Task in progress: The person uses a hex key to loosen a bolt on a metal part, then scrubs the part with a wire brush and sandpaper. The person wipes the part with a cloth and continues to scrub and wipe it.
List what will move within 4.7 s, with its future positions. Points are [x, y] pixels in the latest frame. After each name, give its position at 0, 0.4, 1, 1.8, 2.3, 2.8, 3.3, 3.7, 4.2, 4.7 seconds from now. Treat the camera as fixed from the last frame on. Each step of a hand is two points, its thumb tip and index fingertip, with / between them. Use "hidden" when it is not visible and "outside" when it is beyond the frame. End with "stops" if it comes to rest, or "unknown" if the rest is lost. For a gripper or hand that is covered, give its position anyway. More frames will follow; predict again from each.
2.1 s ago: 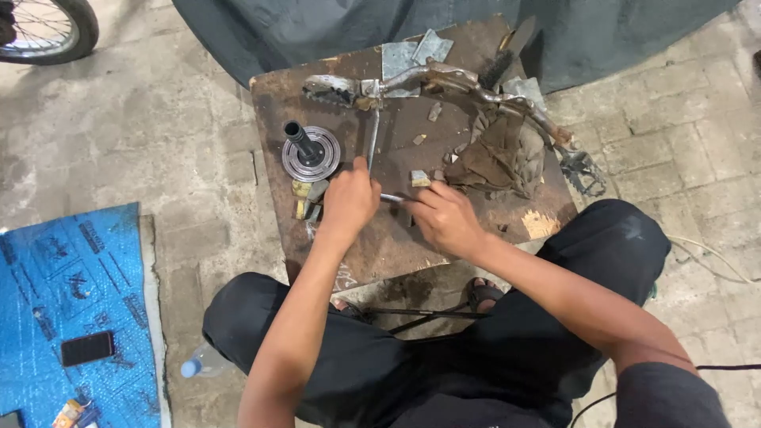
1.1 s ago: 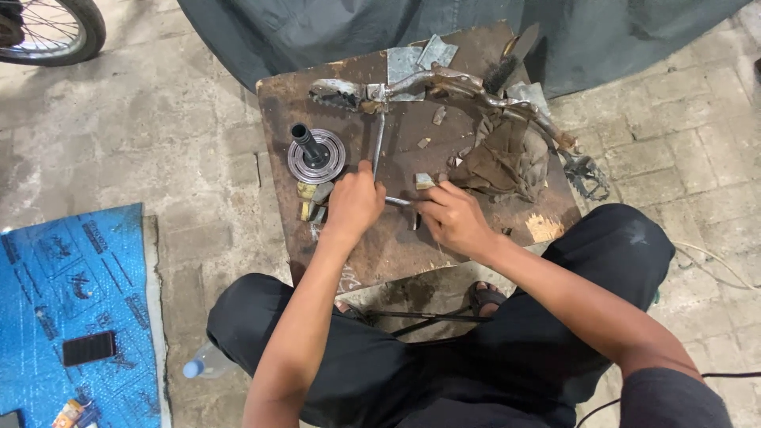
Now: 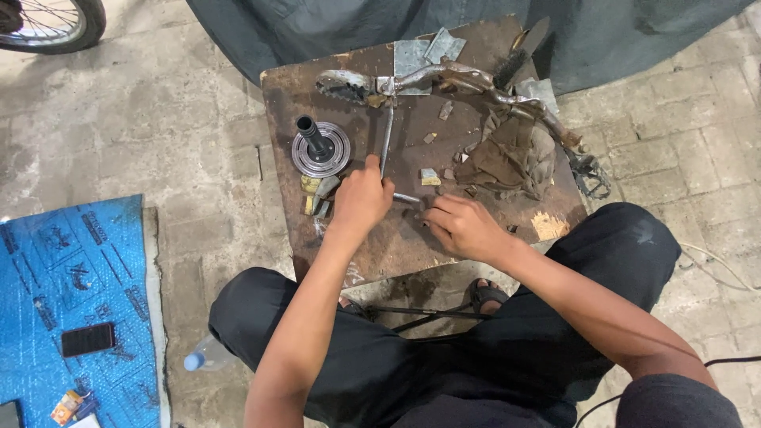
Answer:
small folded sandpaper piece: [426, 214] [425, 212] hidden hidden hidden hidden [421, 206] [412, 200] [418, 206] [423, 205]
right hand: [428, 218]/[431, 223] [426, 212]/[436, 219] [427, 224]/[429, 228] [429, 221]/[433, 226] [427, 219]/[426, 224] [430, 216]/[428, 219] [427, 207]/[423, 208] [417, 201]/[415, 204] [423, 205]/[421, 209] [426, 201]/[429, 208]

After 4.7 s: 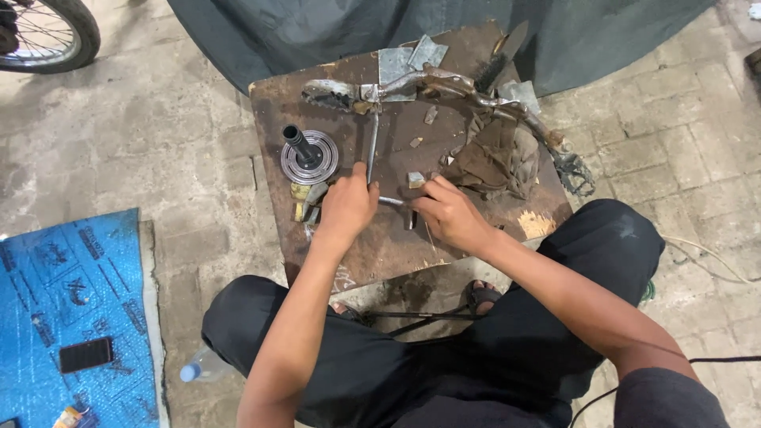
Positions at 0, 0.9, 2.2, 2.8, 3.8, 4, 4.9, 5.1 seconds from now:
small folded sandpaper piece: [410, 206] [393, 199] [412, 207] [410, 206] [406, 204] [395, 203] [407, 205] [409, 205]
right hand: [412, 202]/[417, 209] [399, 198]/[395, 203] [416, 208]/[414, 211] [415, 209]/[415, 213] [414, 207]/[413, 211] [399, 205]/[397, 205] [413, 206]/[409, 208] [394, 201]/[391, 204]

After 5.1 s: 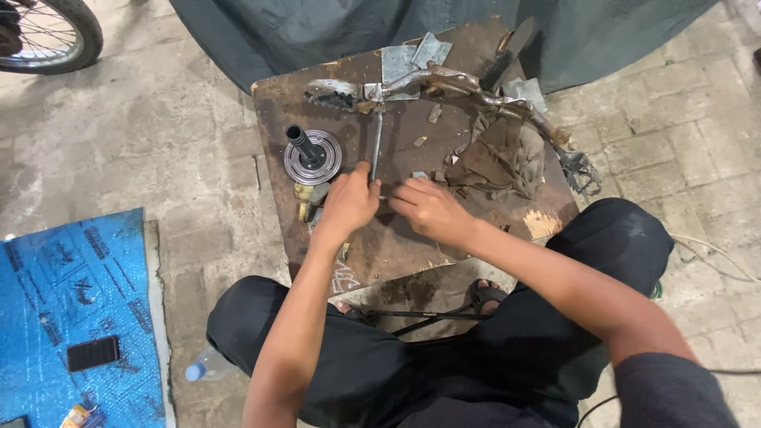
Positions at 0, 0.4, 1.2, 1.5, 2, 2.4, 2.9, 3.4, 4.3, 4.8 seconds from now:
small folded sandpaper piece: [411, 204] [413, 205] [416, 201] [417, 199] [418, 206] [420, 210] [419, 194] [419, 194] [421, 203] [393, 168]
left hand: [375, 184]/[368, 175] [376, 183]/[368, 172] [378, 184]/[369, 174] [379, 184]/[369, 175] [379, 187]/[370, 178] [378, 186]/[367, 177] [411, 193]/[406, 171] [411, 203]/[414, 194] [372, 174]/[380, 164] [386, 171]/[393, 163]
right hand: [396, 200]/[393, 203] [420, 209]/[418, 211] [433, 209]/[432, 213] [422, 197]/[420, 202] [418, 208]/[416, 212] [422, 209]/[421, 214] [425, 202]/[422, 204] [426, 203]/[423, 201] [422, 204]/[420, 202] [403, 179]/[398, 167]

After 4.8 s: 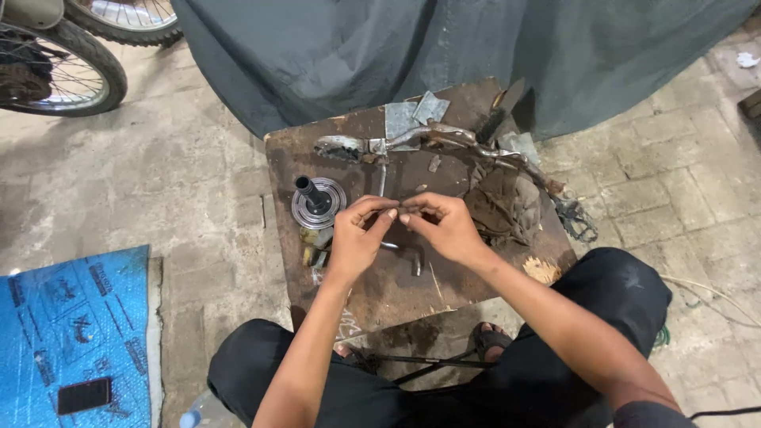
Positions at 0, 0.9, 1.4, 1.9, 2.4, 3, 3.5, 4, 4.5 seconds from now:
small folded sandpaper piece: [398, 208] [378, 208] [385, 182] [378, 192] [382, 211] [385, 192] [381, 213] stops
left hand: [392, 211]/[399, 204] [387, 229]/[376, 247] [388, 231]/[379, 248] [388, 229]/[379, 244] [387, 240]/[381, 252] [389, 241]/[376, 256] stops
right hand: [408, 219]/[403, 207] [388, 215]/[383, 214] [396, 186]/[387, 186] [387, 197]/[379, 196] [391, 216]/[385, 216] [395, 195]/[388, 195] [390, 216]/[382, 217] [390, 224]/[379, 224] [392, 218]/[383, 221]

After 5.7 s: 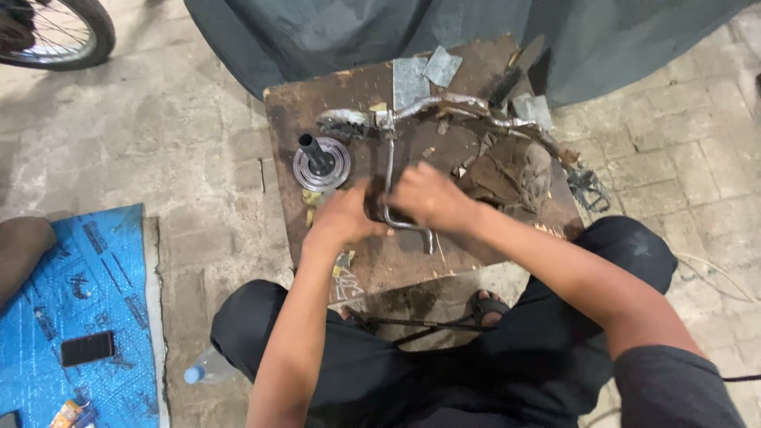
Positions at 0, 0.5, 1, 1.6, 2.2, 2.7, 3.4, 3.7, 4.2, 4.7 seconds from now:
left hand: [388, 234]/[369, 195] [388, 232]/[383, 173] [388, 233]/[385, 176] [391, 235]/[384, 176] [392, 236]/[387, 176] [390, 230]/[382, 177] stops
right hand: [396, 200]/[385, 202] [401, 208]/[384, 209] [395, 202]/[387, 203] [396, 207]/[393, 211] [388, 220]/[392, 189] [386, 208]/[400, 192] [385, 215]/[402, 195] [384, 211]/[402, 196] [385, 214]/[398, 206] [387, 209]/[395, 194]

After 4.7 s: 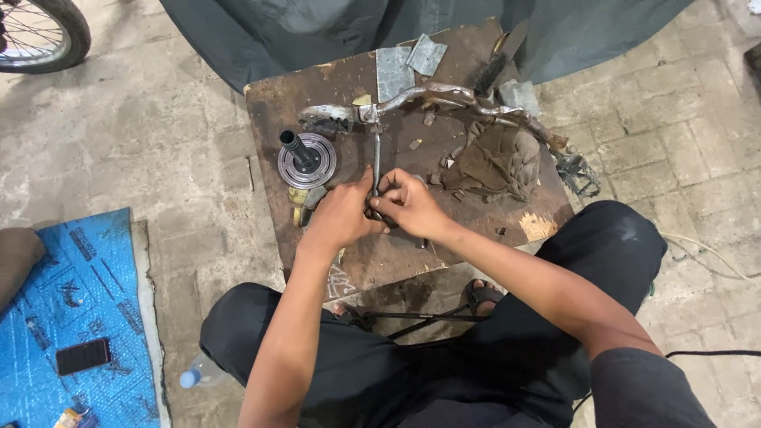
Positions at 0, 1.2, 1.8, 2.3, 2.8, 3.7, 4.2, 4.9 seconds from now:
metal footpeg bar with kickstand: [430, 92] [436, 92] [438, 82] [465, 105] [477, 159] [521, 220] [471, 199] [456, 182]
left hand: [381, 231]/[368, 174] [385, 163]/[386, 160] [394, 161]/[393, 161] [418, 186]/[410, 191] [398, 217]/[392, 204] [423, 231]/[405, 236] [378, 188]/[362, 193] [350, 183]/[363, 176]
right hand: [374, 203]/[381, 188] [525, 93]/[527, 94] [547, 90]/[540, 90] [599, 77]/[596, 73] [588, 71]/[585, 61] [555, 87]/[551, 94] [537, 95]/[529, 99] [553, 85]/[549, 84]

